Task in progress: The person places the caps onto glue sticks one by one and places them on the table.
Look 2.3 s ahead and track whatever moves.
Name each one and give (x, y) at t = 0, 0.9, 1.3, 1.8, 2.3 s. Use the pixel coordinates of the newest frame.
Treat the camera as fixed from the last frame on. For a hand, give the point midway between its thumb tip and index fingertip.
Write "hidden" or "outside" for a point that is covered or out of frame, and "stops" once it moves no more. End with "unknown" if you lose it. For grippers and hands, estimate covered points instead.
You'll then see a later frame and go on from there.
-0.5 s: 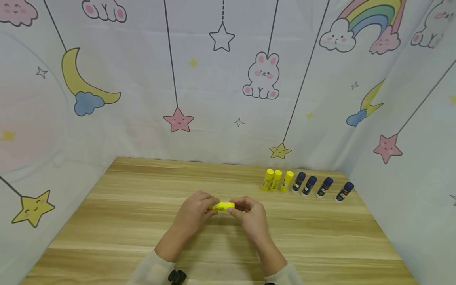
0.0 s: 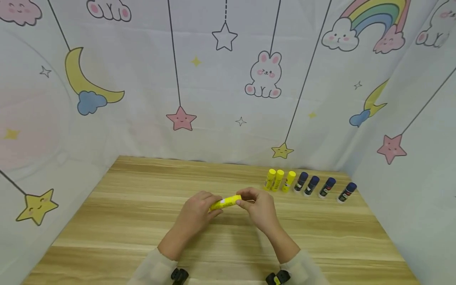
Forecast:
yellow glue stick: (226, 203) (251, 184) (255, 179) (259, 180) (259, 181)
left hand: (219, 205) (204, 204) (199, 206) stops
right hand: (233, 196) (249, 177) (251, 172) (253, 172) (255, 172)

